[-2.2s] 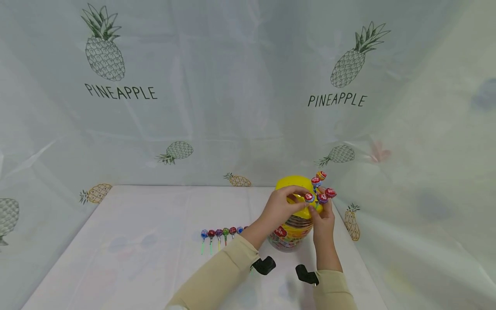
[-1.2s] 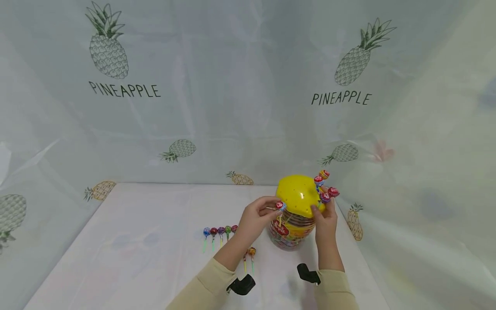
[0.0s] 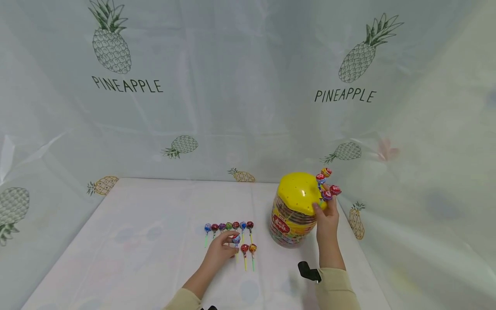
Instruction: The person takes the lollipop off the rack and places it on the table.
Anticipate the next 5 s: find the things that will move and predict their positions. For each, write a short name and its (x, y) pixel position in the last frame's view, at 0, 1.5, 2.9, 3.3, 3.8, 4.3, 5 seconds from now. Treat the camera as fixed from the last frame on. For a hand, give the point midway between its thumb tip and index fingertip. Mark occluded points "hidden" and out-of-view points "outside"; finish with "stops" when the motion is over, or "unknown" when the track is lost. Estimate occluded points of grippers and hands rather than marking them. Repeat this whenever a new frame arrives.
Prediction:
left hand: (239, 246) (238, 254) (237, 254) (233, 247) (232, 249) (237, 237) (272, 202)

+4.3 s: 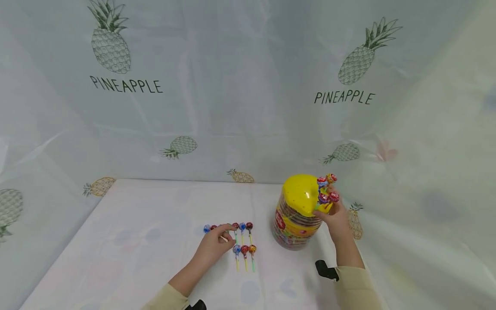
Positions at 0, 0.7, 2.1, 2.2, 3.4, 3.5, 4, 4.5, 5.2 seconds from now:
purple lollipop with green stick: (323, 200) (323, 200) (310, 200) (311, 200) (268, 214) (264, 217) (240, 229) (229, 241) (226, 250)
left hand: (237, 239) (273, 203) (314, 204) (314, 202) (271, 214) (266, 216) (242, 231) (232, 246) (228, 255)
right hand: (324, 197) (324, 200) (318, 209) (318, 209) (330, 202) (329, 201) (325, 200) (325, 201) (321, 200)

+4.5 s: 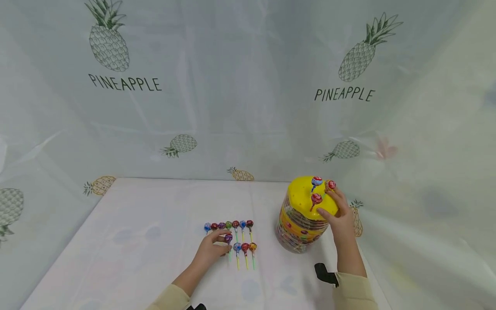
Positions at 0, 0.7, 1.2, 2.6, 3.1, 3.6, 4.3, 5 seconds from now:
red lollipop with red stick: (316, 200) (316, 200) (316, 200) (316, 200) (316, 200) (316, 200) (312, 194) (289, 201)
left hand: (232, 244) (228, 253) (229, 254) (232, 251) (265, 227) (298, 208) (316, 196) (294, 204)

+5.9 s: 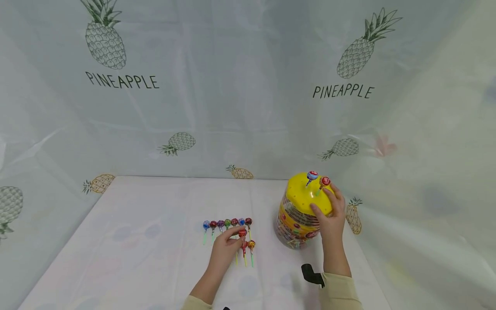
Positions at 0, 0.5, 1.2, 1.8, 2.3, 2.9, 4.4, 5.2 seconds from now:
red lollipop with red stick: (243, 234) (223, 244) (219, 247) stops
left hand: (246, 235) (225, 245) (220, 249) (222, 248) (222, 249) (228, 248) (230, 248) (221, 250)

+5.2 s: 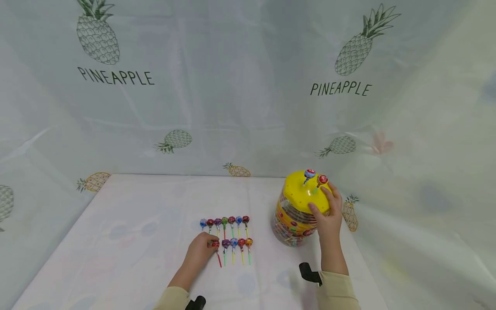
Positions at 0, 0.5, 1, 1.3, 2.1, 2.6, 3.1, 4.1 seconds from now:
blue lollipop with yellow stick: (309, 174) (309, 174) (309, 174) (309, 174) (309, 174) (312, 176) (308, 173) (235, 212)
left hand: (218, 249) (220, 247) (221, 231) (241, 208) (303, 181) (317, 181) (313, 175) (241, 214)

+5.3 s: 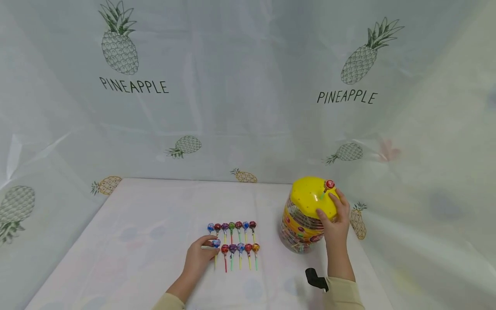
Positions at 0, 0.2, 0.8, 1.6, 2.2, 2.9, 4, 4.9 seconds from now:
left hand: (218, 247) (217, 252) (217, 256) (217, 255) (218, 248) (263, 215) (326, 190) (330, 183)

